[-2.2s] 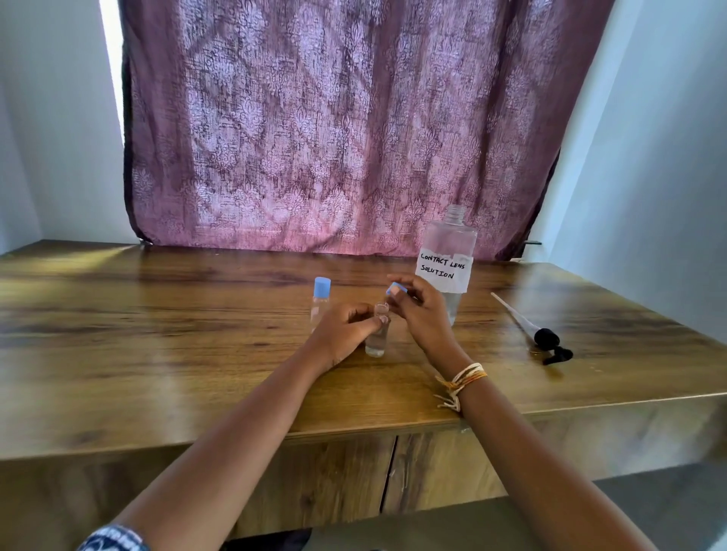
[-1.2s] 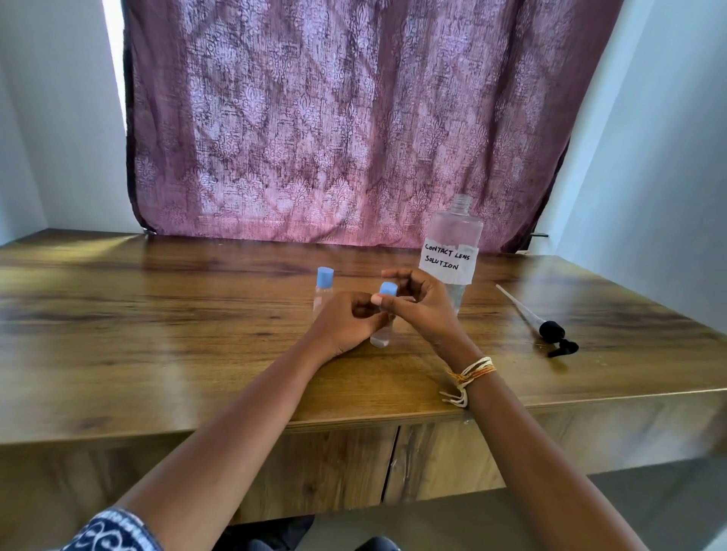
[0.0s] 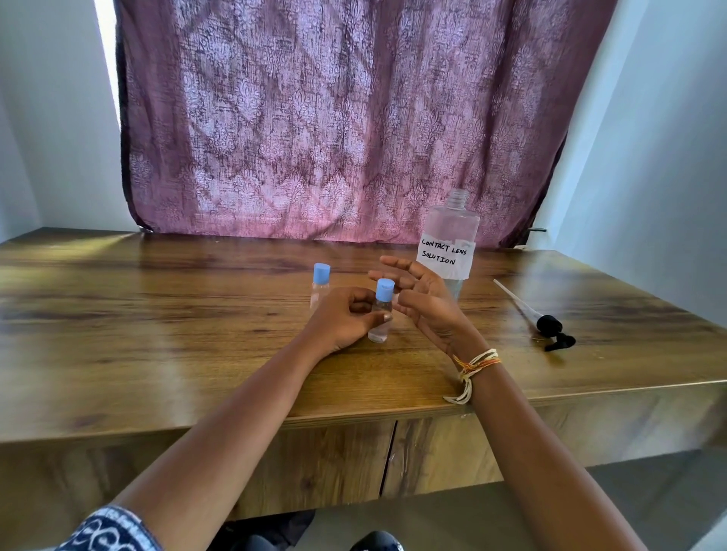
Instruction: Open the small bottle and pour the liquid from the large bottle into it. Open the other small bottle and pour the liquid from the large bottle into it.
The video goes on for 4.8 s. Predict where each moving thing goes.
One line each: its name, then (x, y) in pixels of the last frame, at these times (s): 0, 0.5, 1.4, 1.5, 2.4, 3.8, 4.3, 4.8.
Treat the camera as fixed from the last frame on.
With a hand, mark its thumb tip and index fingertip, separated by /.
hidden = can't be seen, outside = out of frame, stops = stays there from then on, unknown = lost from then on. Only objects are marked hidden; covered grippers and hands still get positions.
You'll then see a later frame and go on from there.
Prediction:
small clear bottle: (381, 322) (381, 323) (381, 321) (381, 321) (379, 314) (373, 278) stops
small blue cap: (385, 290) (385, 291) (384, 290) (384, 289) (382, 287) (376, 260) stops
small clear bottle: (318, 296) (318, 296) (318, 296) (318, 296) (318, 296) (318, 296) (320, 298) (352, 303)
small blue cap: (321, 274) (321, 274) (321, 274) (321, 274) (321, 274) (321, 274) (320, 274) (354, 279)
left hand: (389, 315)/(388, 301) (388, 316)/(389, 302) (387, 316)/(388, 300) (387, 316)/(387, 300) (383, 334)/(380, 301) (364, 314)/(369, 304) (333, 297)/(296, 284) (364, 309)/(355, 298)
right hand: (389, 300)/(380, 263) (383, 296)/(380, 264) (383, 299)/(378, 267) (383, 299)/(376, 271) (380, 338)/(370, 298) (377, 319)/(382, 308) (383, 317)/(376, 315) (386, 311)/(377, 308)

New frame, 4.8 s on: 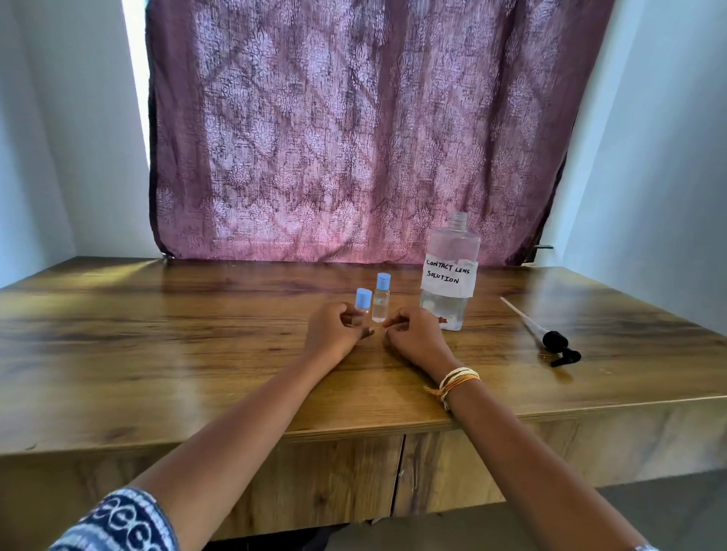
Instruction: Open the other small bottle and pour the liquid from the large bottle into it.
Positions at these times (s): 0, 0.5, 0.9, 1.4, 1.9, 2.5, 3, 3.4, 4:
small clear bottle: (360, 322) (380, 328) (383, 332) (385, 334) (383, 333) stops
small blue cap: (362, 299) (381, 300) (384, 303) (387, 305) (386, 303) stops
left hand: (372, 327)/(363, 317) (389, 336)/(385, 322) (394, 335)/(389, 327) (395, 337)/(390, 330) (397, 335)/(389, 327) (392, 333)/(389, 327) (390, 335)/(389, 329) (387, 337)/(390, 332) (394, 332)/(386, 319)
right hand: (394, 329)/(385, 326) (373, 308)/(381, 292) (368, 313)/(383, 296) (378, 314)/(381, 297) (383, 306)/(393, 285) (386, 307)/(388, 280) (377, 311)/(391, 276) stops

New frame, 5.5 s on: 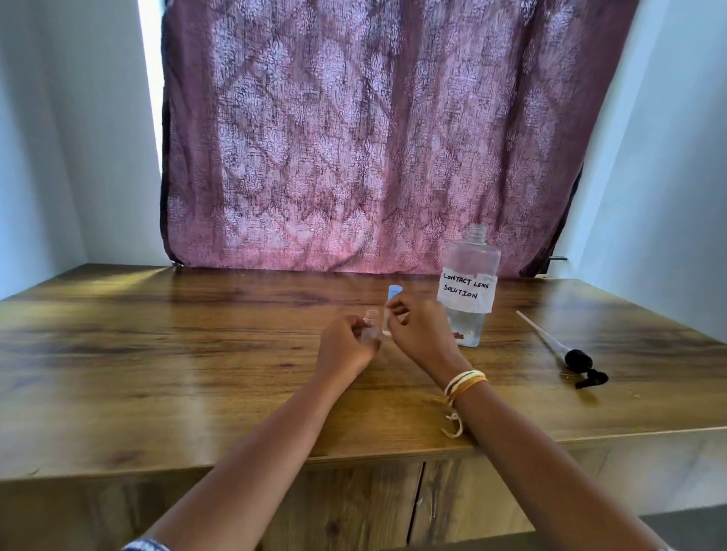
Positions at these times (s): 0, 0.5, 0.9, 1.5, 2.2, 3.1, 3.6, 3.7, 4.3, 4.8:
small clear bottle: (370, 329) (395, 342) (395, 343) (395, 345) stops
large labelled contact lens solution bottle: (468, 287) (468, 287) (465, 294) (453, 304) (460, 303) (462, 302) (463, 299) stops
left hand: (377, 339)/(371, 325) (407, 350)/(398, 332) (406, 339)/(396, 327) (403, 332)/(403, 325) stops
right hand: (394, 313)/(387, 303) (466, 266)/(505, 250) (450, 272)/(461, 257) (421, 316)/(433, 280) (421, 314)/(428, 282) (423, 312)/(429, 280) stops

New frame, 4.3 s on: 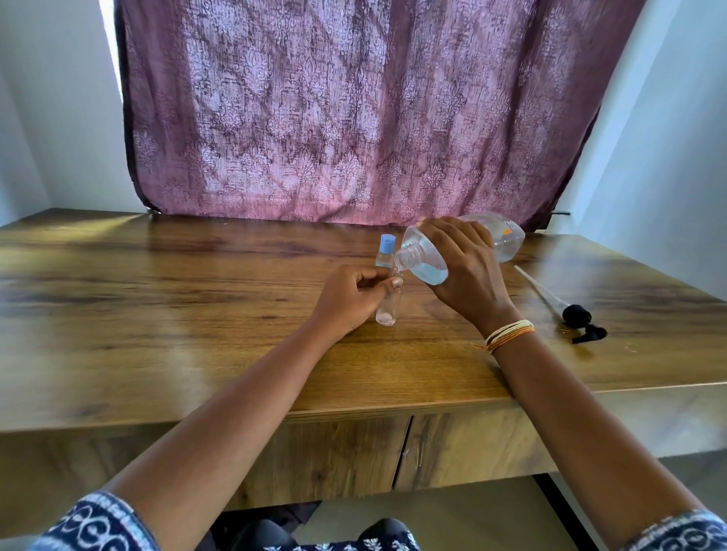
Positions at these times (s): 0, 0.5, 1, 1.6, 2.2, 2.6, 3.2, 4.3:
right hand: (422, 259)/(425, 226) (421, 258)/(426, 225) (421, 259)/(426, 225) (420, 260)/(426, 224) (421, 259)/(424, 225) (417, 259)/(424, 226) (412, 266)/(420, 231) (448, 215)/(452, 200)

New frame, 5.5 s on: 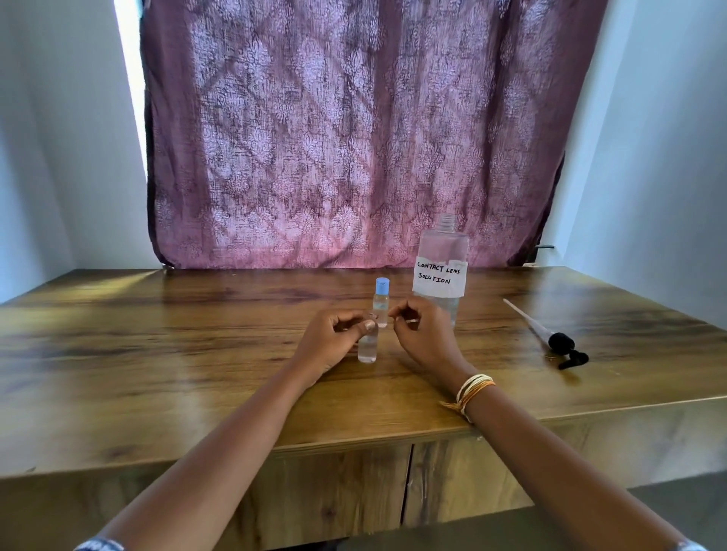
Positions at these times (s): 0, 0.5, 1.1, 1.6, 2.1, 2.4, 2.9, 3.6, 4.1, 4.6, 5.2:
small clear bottle: (368, 341) (339, 337) stops
small blue cap: hidden (354, 318) (361, 301) (354, 304) (340, 306) stops
left hand: (372, 325)/(376, 314) (340, 321)/(346, 310) (341, 322)/(345, 310) (342, 323)/(345, 313) stops
right hand: (398, 320)/(390, 314) (362, 327)/(360, 305) (357, 313)/(360, 297) (357, 311)/(353, 295) (344, 312)/(340, 295) (333, 317)/(341, 296) (337, 320)/(346, 289) (341, 321)/(345, 286) (344, 318)/(348, 284) (342, 319)/(341, 284) (342, 316)/(343, 291)

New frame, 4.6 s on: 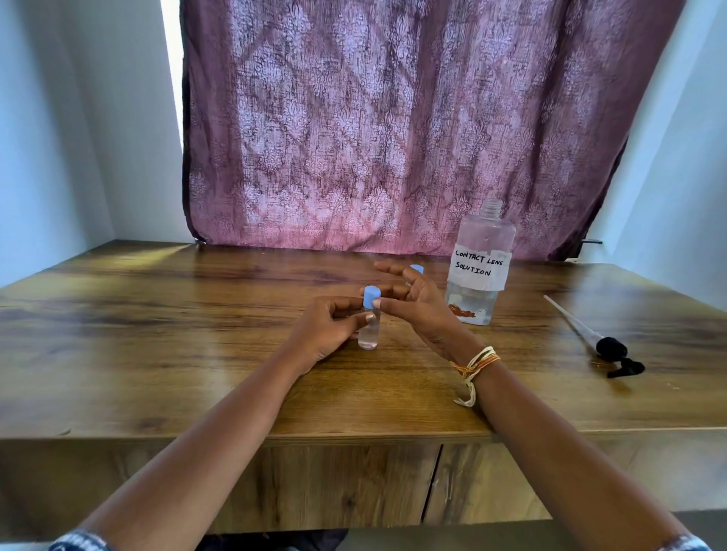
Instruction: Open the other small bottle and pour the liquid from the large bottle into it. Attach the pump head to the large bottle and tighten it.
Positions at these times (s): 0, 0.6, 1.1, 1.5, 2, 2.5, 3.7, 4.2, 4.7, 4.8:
small clear bottle: (369, 326) (369, 327) (369, 328) (378, 314) (392, 308) stops
small blue cap: (371, 296) (372, 297) (372, 297) (380, 286) (391, 278) (391, 278) (391, 278) hidden hidden hidden
black pump head with tube: (608, 347) (608, 347) (608, 347) (608, 347) (608, 347) (608, 347) (603, 226) (621, 63) (580, 39) (571, 46)
left hand: (375, 315)/(379, 303) (371, 316)/(376, 302) (371, 331)/(371, 308) (379, 317)/(378, 300) (390, 303)/(365, 268) (468, 293)/(454, 267) (496, 223)/(479, 196) (484, 191)/(471, 164) (492, 214)/(477, 196) (498, 214)/(482, 199)
right hand: (373, 306)/(373, 269) (373, 303)/(374, 277) (373, 325)/(373, 293) (397, 324)/(395, 312) (411, 322)/(404, 317) (486, 334)/(474, 332) (586, 215)/(592, 219) (610, 72)/(613, 65) (579, 46)/(592, 30) (575, 49)/(591, 32)

